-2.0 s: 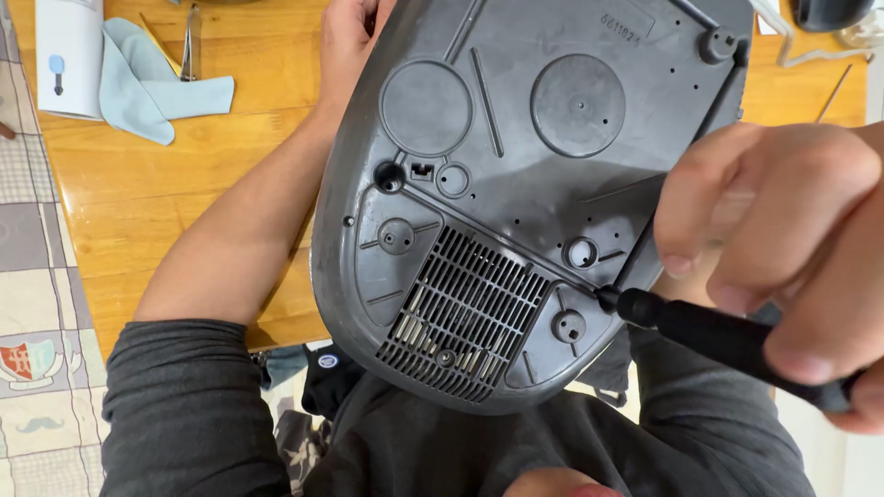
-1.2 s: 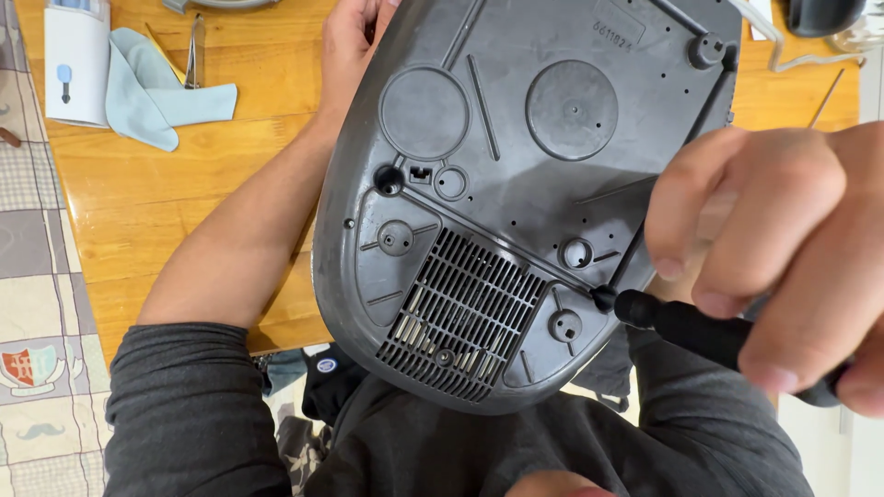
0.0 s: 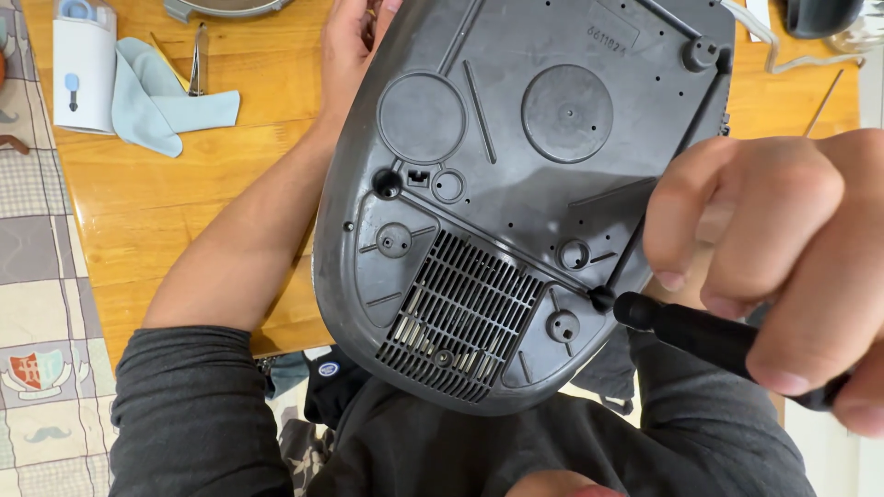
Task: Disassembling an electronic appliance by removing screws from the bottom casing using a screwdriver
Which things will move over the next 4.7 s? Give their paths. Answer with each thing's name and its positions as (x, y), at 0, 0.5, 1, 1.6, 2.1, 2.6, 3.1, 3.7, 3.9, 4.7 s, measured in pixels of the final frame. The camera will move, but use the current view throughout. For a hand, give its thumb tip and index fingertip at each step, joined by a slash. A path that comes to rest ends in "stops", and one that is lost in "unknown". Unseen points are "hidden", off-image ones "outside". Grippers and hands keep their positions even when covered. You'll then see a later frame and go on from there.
left hand: outside/(390, 23) outside/(383, 39) outside/(359, 48) (398, 0)/(374, 48) outside/(370, 41) outside/(367, 43) (397, 0)/(395, 31) outside/(373, 45) (397, 1)/(365, 43) outside/(405, 16)
right hand: (883, 421)/(843, 429) (862, 416)/(830, 422) (873, 434)/(856, 420) (836, 435)/(842, 423) (877, 413)/(822, 406) (877, 416)/(845, 417) (880, 404)/(834, 412) (845, 427)/(836, 419) (869, 422)/(834, 420) (859, 415)/(845, 424)

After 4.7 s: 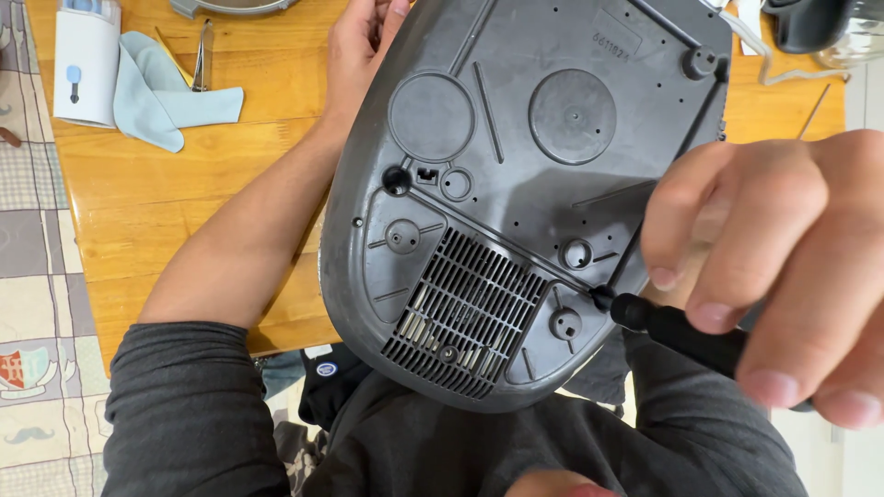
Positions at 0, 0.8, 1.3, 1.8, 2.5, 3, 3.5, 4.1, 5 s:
left hand: (399, 0)/(407, 21) outside/(401, 28) (400, 4)/(387, 44) (403, 7)/(393, 47) (404, 5)/(391, 46) (405, 5)/(392, 49) (400, 7)/(395, 40) (403, 7)/(395, 45) (401, 6)/(400, 35)
right hand: (849, 409)/(836, 418) (849, 406)/(828, 408) (863, 396)/(828, 406) (863, 410)/(827, 415) (842, 412)/(815, 398) (857, 399)/(809, 393) (856, 393)/(819, 405) (853, 410)/(828, 399) (847, 406)/(819, 406)

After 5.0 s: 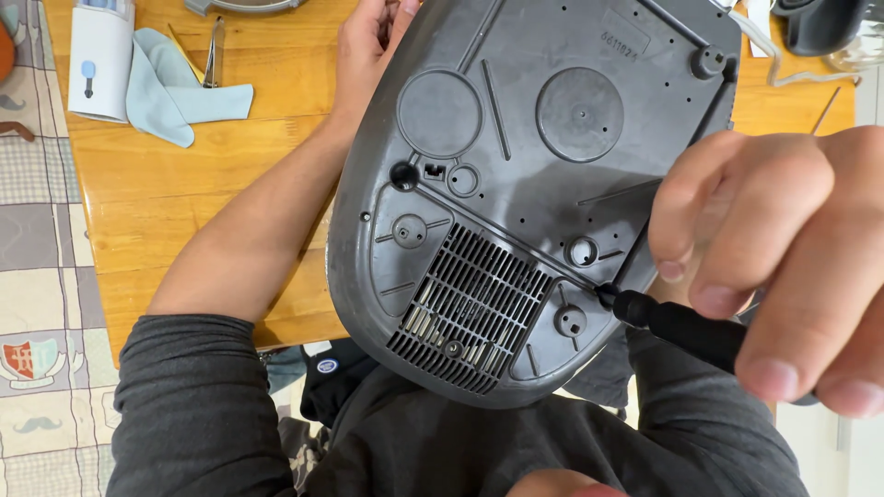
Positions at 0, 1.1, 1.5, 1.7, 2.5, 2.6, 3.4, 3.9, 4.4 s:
black screwdriver: (710, 340) (716, 335) (714, 338) (716, 343) (717, 341) (710, 340) (724, 355) (715, 339) (719, 338)
left hand: outside/(409, 29) outside/(381, 41) outside/(383, 42) (406, 1)/(382, 43) outside/(395, 35) (406, 3)/(402, 33) (410, 1)/(400, 38) (408, 1)/(382, 44) (411, 2)/(390, 44)
right hand: (862, 406)/(833, 406) (835, 417)/(837, 408) (875, 413)/(831, 411) (864, 427)/(840, 422) (846, 431)/(840, 421) (858, 419)/(835, 422) (868, 440)/(766, 408) (847, 400)/(769, 337) (729, 411)/(709, 339)

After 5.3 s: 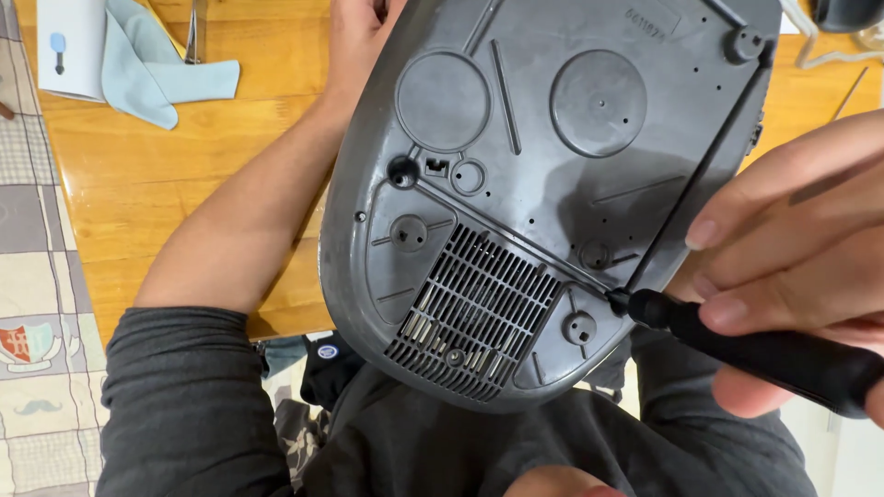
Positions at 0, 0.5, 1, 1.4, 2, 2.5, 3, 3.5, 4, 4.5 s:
right hand: (760, 416)/(710, 316) (778, 405)/(703, 303) (767, 424)/(694, 344) (825, 444)/(700, 364) outside/(754, 378) (865, 400)/(731, 333) (873, 393)/(780, 363) (879, 405)/(756, 355) (839, 412)/(736, 355) (863, 421)/(749, 351)

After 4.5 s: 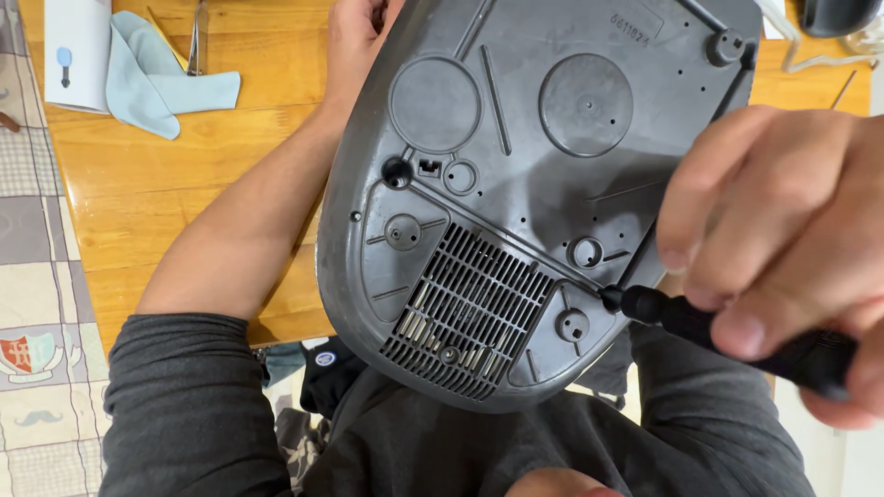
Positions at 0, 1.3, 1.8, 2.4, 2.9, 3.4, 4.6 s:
right hand: (849, 411)/(738, 346) (855, 373)/(734, 361) (842, 402)/(741, 338) (873, 398)/(749, 375) (864, 378)/(739, 384) (875, 381)/(714, 370) (877, 394)/(720, 357)

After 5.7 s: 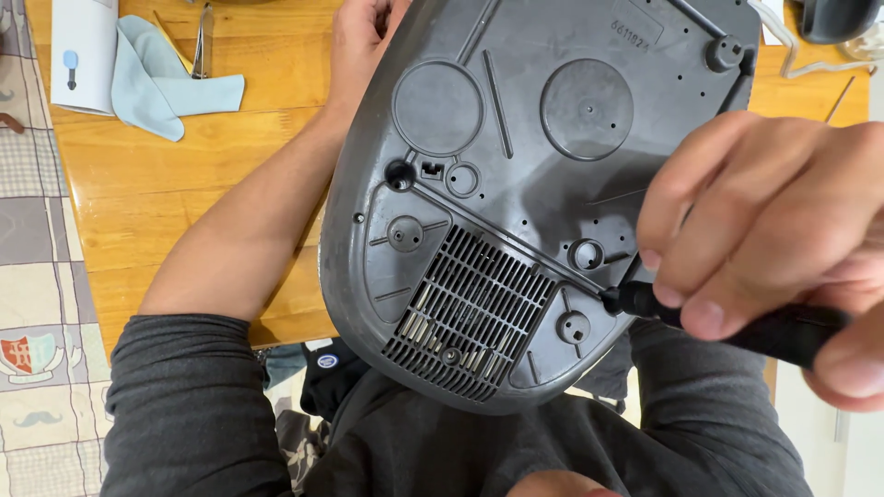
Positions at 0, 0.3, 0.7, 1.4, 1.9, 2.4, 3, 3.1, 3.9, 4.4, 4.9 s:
black screwdriver: (732, 320) (740, 328) stops
right hand: (841, 385)/(713, 335) (871, 381)/(724, 370) (878, 380)/(732, 366) (867, 399)/(731, 346) (863, 394)/(721, 338) (857, 392)/(725, 331) (879, 380)/(742, 357) outside/(742, 371) (863, 381)/(786, 367) (868, 410)/(834, 362) (879, 399)/(823, 360)

